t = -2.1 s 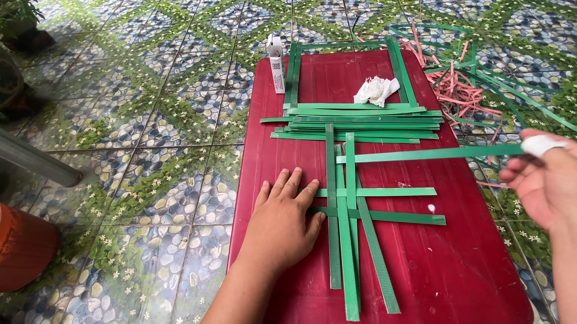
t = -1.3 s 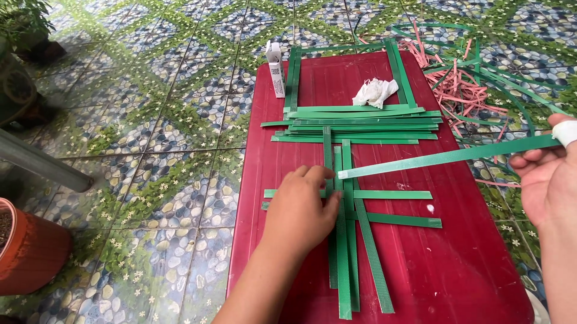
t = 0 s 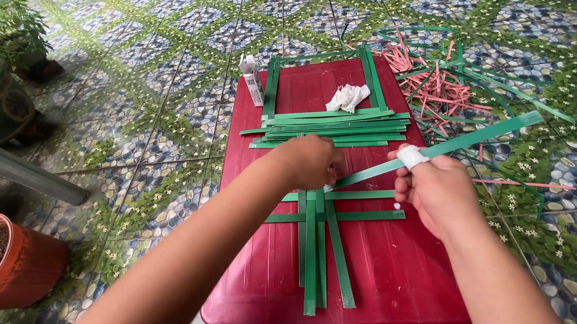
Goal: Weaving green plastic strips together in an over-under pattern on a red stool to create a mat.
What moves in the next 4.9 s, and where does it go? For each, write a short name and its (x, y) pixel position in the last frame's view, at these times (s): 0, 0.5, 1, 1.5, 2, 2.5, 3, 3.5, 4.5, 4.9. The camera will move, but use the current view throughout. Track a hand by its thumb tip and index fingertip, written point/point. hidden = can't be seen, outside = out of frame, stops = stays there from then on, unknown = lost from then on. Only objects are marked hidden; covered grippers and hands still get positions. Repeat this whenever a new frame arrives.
green plastic strip: (433, 151) (452, 148) (459, 145) (459, 145) (459, 145) (446, 150) (431, 156) (426, 158) (402, 166) (401, 166)
green textured plastic strip: (334, 229) (334, 229) (328, 228) (327, 229) (327, 229) (327, 229) (326, 230) (327, 232) (347, 231) (348, 230)
left hand: (330, 181)/(341, 177) (324, 181)/(337, 172) (318, 181)/(330, 176) (325, 196)/(331, 153) (324, 197)/(328, 147) (325, 198)/(328, 149) (326, 192)/(332, 152) (325, 189)/(332, 151) (327, 158)/(329, 152) (321, 156)/(325, 141)
right hand: (402, 152)/(389, 157) (424, 151)/(412, 150) (428, 150)/(423, 150) (427, 152)/(419, 150) (427, 150)/(417, 150) (421, 151)/(429, 157) (417, 155)/(415, 159) (414, 162)/(412, 161) (405, 171)/(401, 165) (407, 171)/(400, 167)

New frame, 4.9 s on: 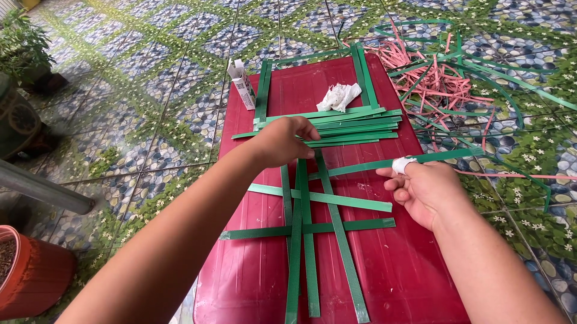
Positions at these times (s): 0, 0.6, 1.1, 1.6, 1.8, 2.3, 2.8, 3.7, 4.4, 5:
green plastic strip: (393, 164) (392, 164) (384, 164) (375, 165) (375, 165) (378, 166) (364, 167) (364, 168) (352, 176) (347, 174)
pale green plastic strip: (318, 197) (322, 202) (325, 203) (319, 202) (303, 198) (313, 204) (309, 206) (310, 207) (306, 206) (300, 204)
dark green plastic strip: (307, 229) (311, 232) (312, 233) (312, 233) (312, 233) (310, 240) (310, 242) (310, 243) (308, 238) (305, 237)
dark green textured plastic strip: (288, 207) (287, 216) (289, 217) (289, 217) (288, 216) (291, 229) (289, 229) (288, 227) (288, 218) (286, 216)
green textured plastic strip: (339, 230) (339, 230) (350, 228) (367, 260) (370, 270) (373, 278) (376, 276) (372, 271) (373, 269) (310, 174)
left hand: (311, 157)/(316, 141) (303, 196)/(307, 169) (307, 196)/(310, 170) (295, 163)/(301, 155) (300, 167)/(306, 155) (297, 167)/(302, 159) (293, 162)/(301, 156) (276, 174)/(272, 151) (295, 245)/(278, 193) (296, 242)/(284, 192)
right hand: (399, 168)/(393, 165) (399, 174)/(394, 168) (387, 173)/(381, 174) (340, 213)/(310, 178) (328, 223)/(310, 190) (328, 222)/(315, 188) (319, 218)/(302, 183) (330, 213)/(314, 181) (336, 216)/(312, 179) (322, 224)/(296, 197)

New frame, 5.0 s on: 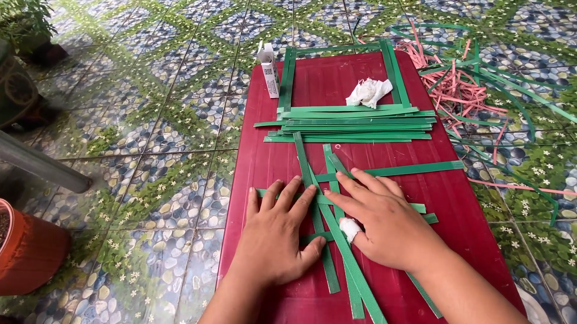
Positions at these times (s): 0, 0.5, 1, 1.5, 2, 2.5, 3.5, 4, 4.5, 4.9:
green plastic strip: (382, 172) (378, 171) (375, 165) (375, 166) (373, 164) (371, 164) (378, 186) stops
pale green plastic strip: (330, 200) (332, 200) (341, 199) stops
dark green plastic strip: (337, 235) (337, 235) (347, 233) stops
green textured plastic strip: (341, 169) (342, 169) (383, 230) (385, 230) (376, 230) (352, 233) stops
left hand: (325, 239)/(314, 186) (327, 239)/(317, 186) (327, 239)/(321, 186) (326, 238)/(319, 184) (339, 244)/(321, 184) (338, 243)/(322, 183) (330, 231)/(309, 184) (331, 234)/(311, 189) stops
right hand: (350, 222)/(325, 192) (340, 239)/(324, 210) (373, 209)/(356, 173) (377, 204)/(361, 176) (393, 212)/(367, 176) (367, 227)/(350, 185) (367, 211)/(357, 185) (376, 209)/(361, 185) (373, 207)/(357, 184) (371, 215)/(360, 186)

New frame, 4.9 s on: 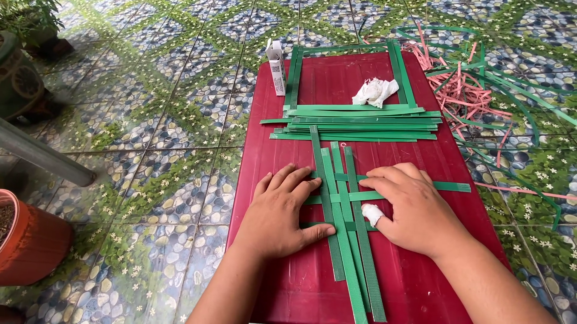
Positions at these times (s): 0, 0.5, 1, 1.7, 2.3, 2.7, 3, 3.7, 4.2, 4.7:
left hand: (335, 232)/(319, 182) (335, 234)/(324, 182) (336, 230)/(320, 194) (334, 229)/(321, 195) (333, 224)/(319, 196) (332, 225)/(318, 196) (332, 222)/(319, 198) (331, 221)/(320, 194) (335, 239)/(318, 196) (331, 230)/(319, 196)
right hand: (376, 213)/(365, 184) (374, 245)/(364, 194) (382, 232)/(365, 198) (380, 225)/(365, 200) (379, 225)/(366, 200) (379, 224)/(365, 197) (380, 224)/(366, 199) (375, 227)/(367, 200) (378, 228)/(366, 198) (379, 231)/(366, 198)

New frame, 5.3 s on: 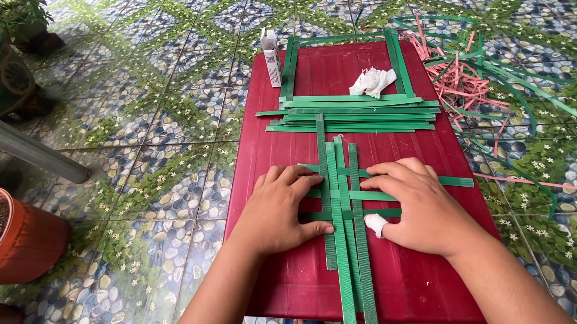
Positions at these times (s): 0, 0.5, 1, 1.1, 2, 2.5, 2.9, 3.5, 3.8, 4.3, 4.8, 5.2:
left hand: (335, 230)/(321, 178) (332, 228)/(318, 176) (331, 222)/(317, 175) (331, 223)/(316, 175) (331, 225)/(313, 176) (330, 225)/(313, 176) (304, 183)/(297, 158) (271, 179)/(274, 159) (309, 214)/(320, 199) (325, 228)/(334, 210) (326, 220)/(322, 197) (314, 198)/(312, 179)
right hand: (375, 222)/(363, 188) (376, 222)/(363, 181) (374, 221)/(361, 177) (374, 221)/(360, 176) (391, 231)/(385, 209) (388, 231)/(385, 214) (400, 211)/(384, 197) (424, 200)/(397, 185) (393, 229)/(371, 216) (389, 232)/(360, 215) (384, 220)/(368, 209) (408, 154)/(399, 141)

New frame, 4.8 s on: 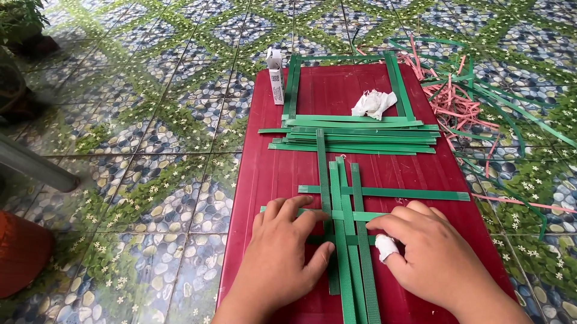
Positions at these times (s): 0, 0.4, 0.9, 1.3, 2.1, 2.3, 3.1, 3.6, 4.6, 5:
dark green textured plastic strip: (326, 207) (326, 207) (326, 207) (326, 207) (326, 207) (326, 207) (326, 207) (326, 207) (326, 211) (328, 232)
green plastic strip: hidden hidden hidden (339, 132) (427, 154) (417, 163) (421, 170) (407, 164) (333, 208) (334, 210)
left hand: (331, 246)/(326, 221) (319, 223)/(316, 202) (310, 216)/(308, 195) (306, 213)/(302, 193) (303, 213)/(297, 192) (302, 214)/(297, 193) (304, 221)/(298, 199) (338, 252)/(322, 208) (337, 272)/(329, 216) (338, 306)/(328, 243)
right hand: (387, 245)/(371, 232) (410, 178)/(400, 164) (407, 147)/(390, 140) (398, 142)/(389, 138) (496, 174)/(474, 167) (470, 178)/(456, 177) (457, 188)/(456, 175) (440, 186)/(438, 174) (366, 226)/(346, 202) (356, 225)/(345, 204)

